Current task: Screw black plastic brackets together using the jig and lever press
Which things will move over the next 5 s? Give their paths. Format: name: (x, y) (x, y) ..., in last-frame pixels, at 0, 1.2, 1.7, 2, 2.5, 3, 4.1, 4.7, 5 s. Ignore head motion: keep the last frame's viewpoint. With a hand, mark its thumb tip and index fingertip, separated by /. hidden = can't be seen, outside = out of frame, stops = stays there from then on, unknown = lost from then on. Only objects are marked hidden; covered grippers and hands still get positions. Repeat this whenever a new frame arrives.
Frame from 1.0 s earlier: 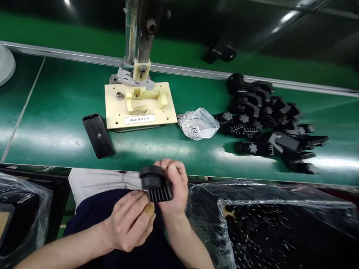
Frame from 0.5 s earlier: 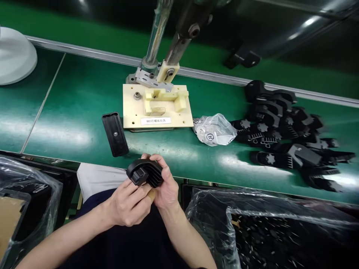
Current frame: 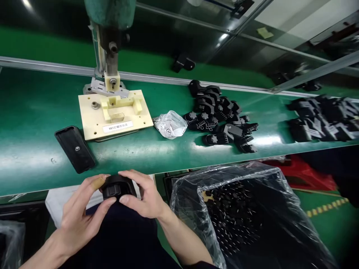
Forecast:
black curved bracket with knob: (118, 188) (121, 108) stops
black rectangular plastic housing: (75, 149) (75, 149) (66, 145) (52, 136) stops
left hand: (110, 195)/(109, 177) (83, 174)/(71, 162) (79, 158)/(60, 138) unknown
right hand: (119, 198)/(116, 174) (182, 101)/(178, 104) (175, 126)/(172, 130) (188, 118)/(184, 120) (196, 122)/(192, 121) (177, 123)/(172, 124) (173, 136)/(171, 133) (172, 134)/(169, 135) (181, 133)/(182, 135)

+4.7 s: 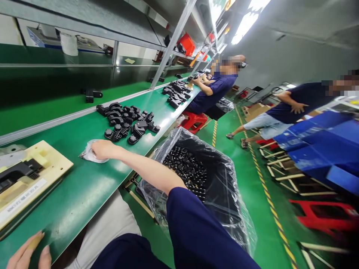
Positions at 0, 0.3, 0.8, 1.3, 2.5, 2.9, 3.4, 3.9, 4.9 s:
small metal screw: hidden hidden (69, 194) (48, 226) (10, 208) outside outside outside outside
right hand: (97, 153)/(95, 156) (99, 149)/(99, 151) (68, 191)/(76, 195) (57, 222)/(53, 226) (9, 205)/(19, 208) outside outside outside outside

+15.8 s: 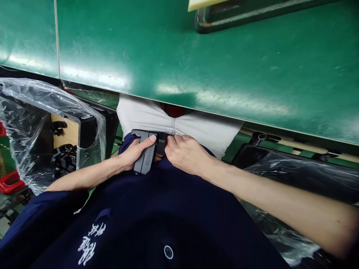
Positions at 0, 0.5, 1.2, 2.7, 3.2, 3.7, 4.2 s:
black curved bracket with knob: (162, 145) (158, 153) (160, 143) (158, 154) (161, 145) (161, 153) (255, 129)
black rectangular plastic housing: (144, 152) (143, 149) (144, 152) (145, 146) (143, 143) (134, 130) (180, 67)
left hand: (158, 133)/(159, 146) (156, 133)/(153, 141) (152, 130)/(159, 142) (155, 134)/(149, 142) (154, 128)/(152, 139) (142, 113)/(144, 123) unknown
right hand: (172, 145)/(173, 149) (163, 160)/(164, 160) (173, 144)/(173, 148) (160, 159)/(164, 159) (155, 150)/(164, 150) (152, 155)/(155, 136) (218, 142)/(254, 69)

